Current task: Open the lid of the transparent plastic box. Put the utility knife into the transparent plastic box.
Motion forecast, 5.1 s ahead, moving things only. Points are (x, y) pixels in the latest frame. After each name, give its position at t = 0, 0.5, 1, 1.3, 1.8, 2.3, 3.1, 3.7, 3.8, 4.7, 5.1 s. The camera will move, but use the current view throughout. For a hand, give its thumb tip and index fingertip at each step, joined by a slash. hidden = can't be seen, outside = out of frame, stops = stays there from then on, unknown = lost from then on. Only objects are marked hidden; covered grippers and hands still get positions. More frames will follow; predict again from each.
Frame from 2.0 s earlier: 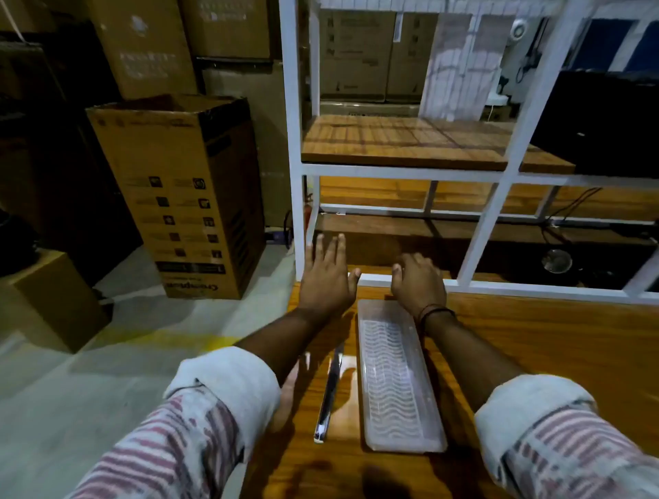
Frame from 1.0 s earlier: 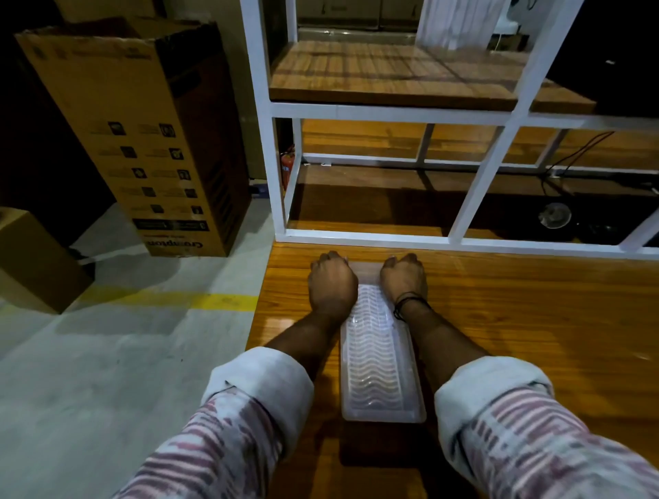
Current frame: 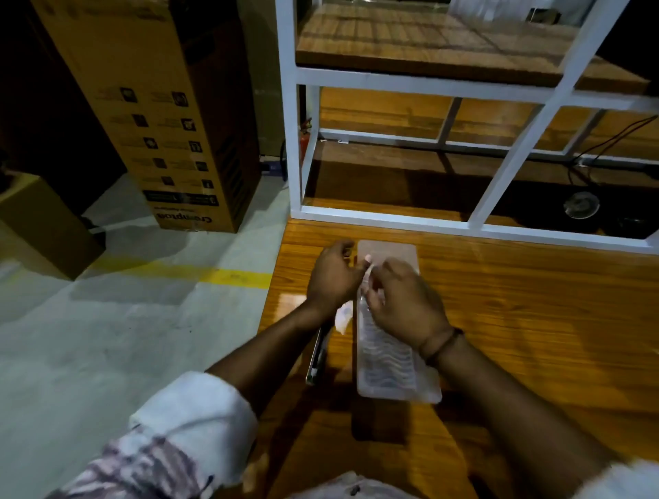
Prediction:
silver and black utility knife: (320, 347) (320, 347) (320, 347) (320, 347) (320, 347) (320, 347) (327, 335) (326, 332) stops
left hand: (369, 254)/(353, 242) (372, 283)/(357, 282) (363, 280)/(360, 284) (348, 283)/(365, 283) (357, 291)/(372, 285) (367, 298)/(373, 289) (322, 303)/(322, 297) (335, 338)/(312, 332) (333, 339)/(312, 334) (325, 337)/(314, 340) (332, 334)/(316, 335)
right hand: (368, 286)/(374, 283) (350, 395)/(368, 340) (343, 386)/(367, 338) (349, 314)/(387, 276) (354, 292)/(391, 274) (473, 283)/(470, 273) (468, 305)/(478, 303) (348, 312)/(348, 304) (337, 319)/(341, 313) (330, 334)/(331, 332) (336, 337)/(332, 329)

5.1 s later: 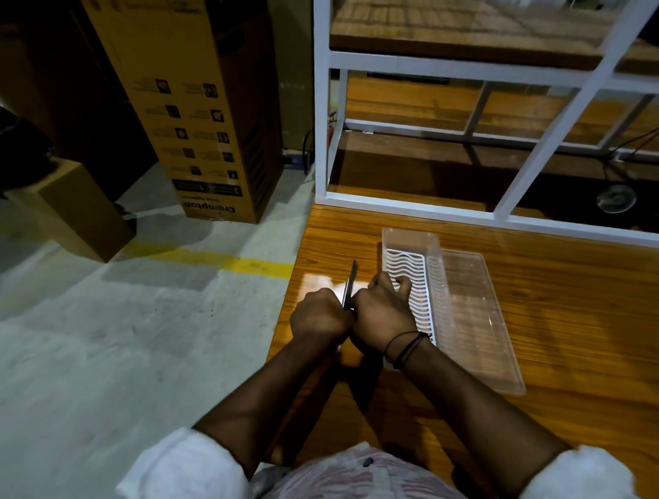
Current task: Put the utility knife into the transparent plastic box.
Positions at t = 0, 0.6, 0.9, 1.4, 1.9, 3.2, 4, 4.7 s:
silver and black utility knife: (348, 301) (349, 295) (363, 283) (381, 272) (385, 272) (393, 271) (400, 272) (411, 288)
left hand: (354, 311)/(338, 313) (351, 290)/(344, 290) (366, 284)/(356, 277) (382, 342)/(378, 251) (384, 339)/(379, 249) (390, 336)/(381, 246) (398, 338)/(388, 250) (391, 323)/(386, 275)
right hand: (358, 315)/(354, 308) (356, 276)/(352, 279) (372, 259)/(377, 252) (390, 250)/(392, 235) (391, 262)/(397, 230) (391, 292)/(404, 229) (397, 290)/(403, 243) (408, 304)/(400, 278)

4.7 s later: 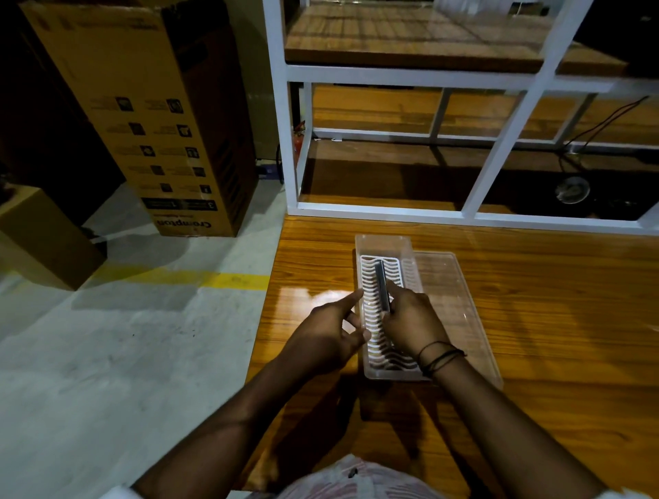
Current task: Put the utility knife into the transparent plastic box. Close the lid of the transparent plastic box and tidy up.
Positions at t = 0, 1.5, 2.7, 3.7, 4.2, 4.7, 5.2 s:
left hand: (369, 331)/(361, 283) (371, 331)/(356, 283) (371, 332)/(358, 286) (365, 311)/(361, 289) (355, 290)/(355, 302) (357, 279)/(353, 288) (375, 274)/(360, 233)
right hand: (385, 310)/(375, 284) (441, 320)/(491, 299) (370, 290)/(400, 263) (380, 307)/(387, 278) (418, 283)/(414, 300) (417, 279)/(414, 293) (394, 267)/(399, 233)

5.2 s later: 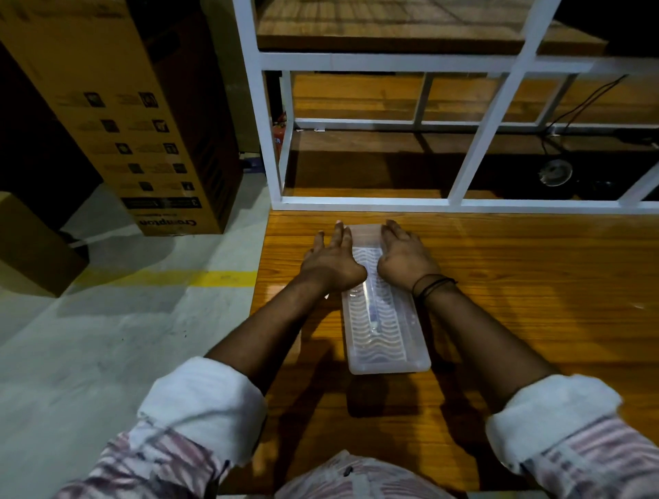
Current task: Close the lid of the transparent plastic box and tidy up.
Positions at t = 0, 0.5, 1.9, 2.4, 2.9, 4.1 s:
left hand: (364, 267)/(347, 226) (361, 267)/(348, 229) (362, 351)/(350, 268) (353, 369)/(350, 270) (343, 341)/(348, 266) (338, 309)/(343, 231)
right hand: (382, 259)/(386, 224) (385, 261)/(389, 237) (391, 305)/(393, 282) (397, 368)/(389, 282) (410, 340)/(388, 272) (376, 295)/(353, 227)

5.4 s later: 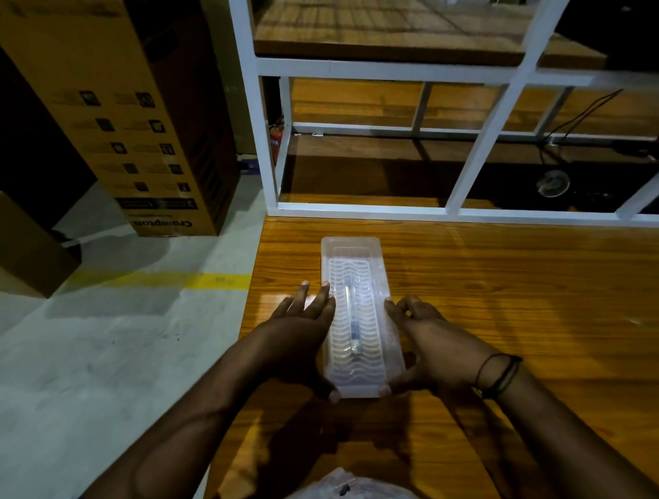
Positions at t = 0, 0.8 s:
left hand: (336, 395)/(335, 288) (349, 363)/(340, 324)
right hand: (380, 387)/(386, 296) (352, 363)/(362, 299)

